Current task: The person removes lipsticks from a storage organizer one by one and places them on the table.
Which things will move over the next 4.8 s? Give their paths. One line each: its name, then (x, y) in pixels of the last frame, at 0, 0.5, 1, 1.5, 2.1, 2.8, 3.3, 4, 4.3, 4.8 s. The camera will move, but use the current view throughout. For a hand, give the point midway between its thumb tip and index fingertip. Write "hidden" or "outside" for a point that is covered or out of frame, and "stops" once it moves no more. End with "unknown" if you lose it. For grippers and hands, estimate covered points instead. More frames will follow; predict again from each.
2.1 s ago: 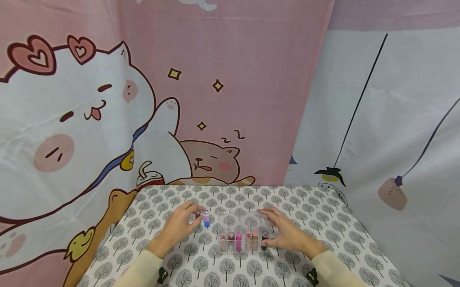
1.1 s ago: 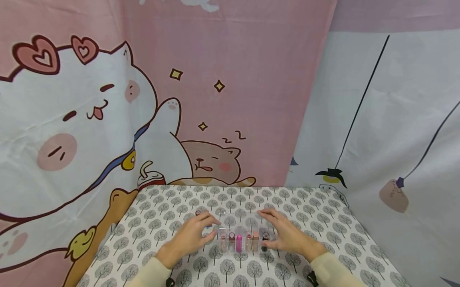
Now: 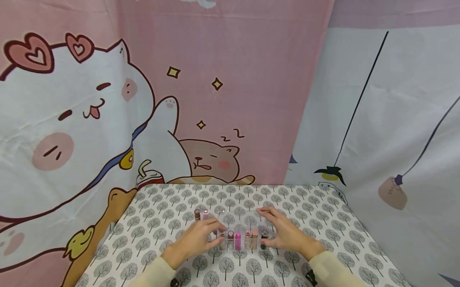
pale pink lipstick: (223, 242) (222, 241) (222, 240) (221, 239) (220, 235) (218, 229) (215, 226) (206, 222) (202, 223) (197, 223)
left hand: (230, 236) (230, 236) (230, 235) (229, 231) (226, 229) (223, 224) (220, 220) (210, 218) (207, 217) (202, 218)

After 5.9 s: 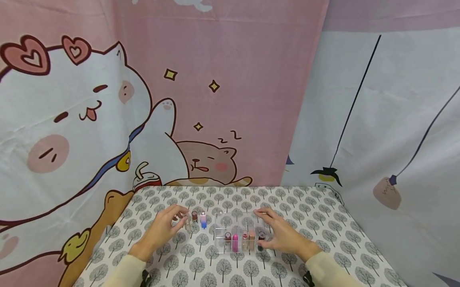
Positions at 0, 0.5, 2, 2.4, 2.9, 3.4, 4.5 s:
left hand: (191, 217) (191, 217) (192, 213) (192, 213) (195, 211) (202, 212) (221, 225)

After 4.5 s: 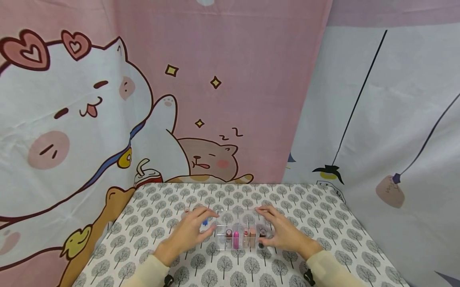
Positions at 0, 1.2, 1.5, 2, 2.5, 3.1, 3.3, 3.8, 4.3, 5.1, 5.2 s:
dark red lipstick: (229, 238) (229, 238) (229, 238) (228, 237) (229, 236) (229, 237) (229, 237) (228, 235) (228, 233) (226, 229) (226, 229)
left hand: (222, 223) (236, 232) (236, 232) (237, 234) (237, 233) (237, 233) (236, 234) (236, 233) (236, 231) (234, 227) (233, 227)

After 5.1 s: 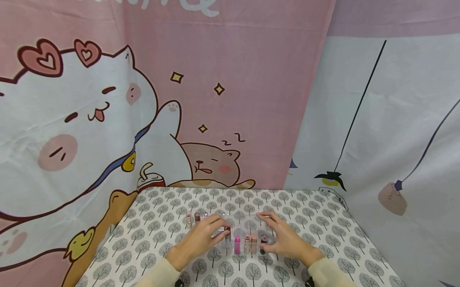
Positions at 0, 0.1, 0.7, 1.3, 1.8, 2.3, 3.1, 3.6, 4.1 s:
dark red lipstick: (227, 234) (227, 233) (223, 229) (217, 225) (211, 223) (203, 224) (193, 225) (187, 225) (183, 224)
left hand: (235, 232) (234, 231) (230, 226) (223, 223) (217, 221) (209, 222) (199, 222) (194, 222) (190, 222)

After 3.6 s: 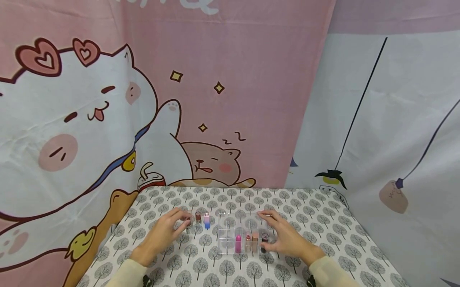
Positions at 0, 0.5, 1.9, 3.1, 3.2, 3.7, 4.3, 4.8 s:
dark red lipstick: (188, 224) (184, 223) (180, 220) stops
left hand: (195, 221) (191, 221) (186, 215) (186, 214) (186, 214) (189, 213) (196, 213) (213, 218)

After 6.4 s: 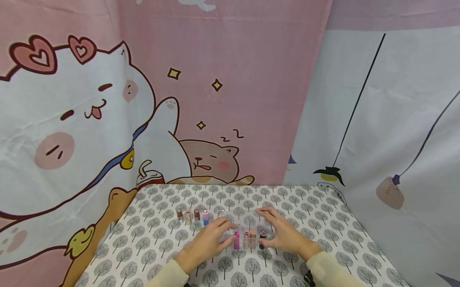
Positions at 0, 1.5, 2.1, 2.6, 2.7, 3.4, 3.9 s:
hot pink lipstick: (236, 240) (236, 241) (236, 240) (236, 239) (236, 239) (235, 232) (233, 228)
left hand: (242, 234) (243, 235) (243, 235) (243, 233) (243, 233) (240, 229) (237, 225)

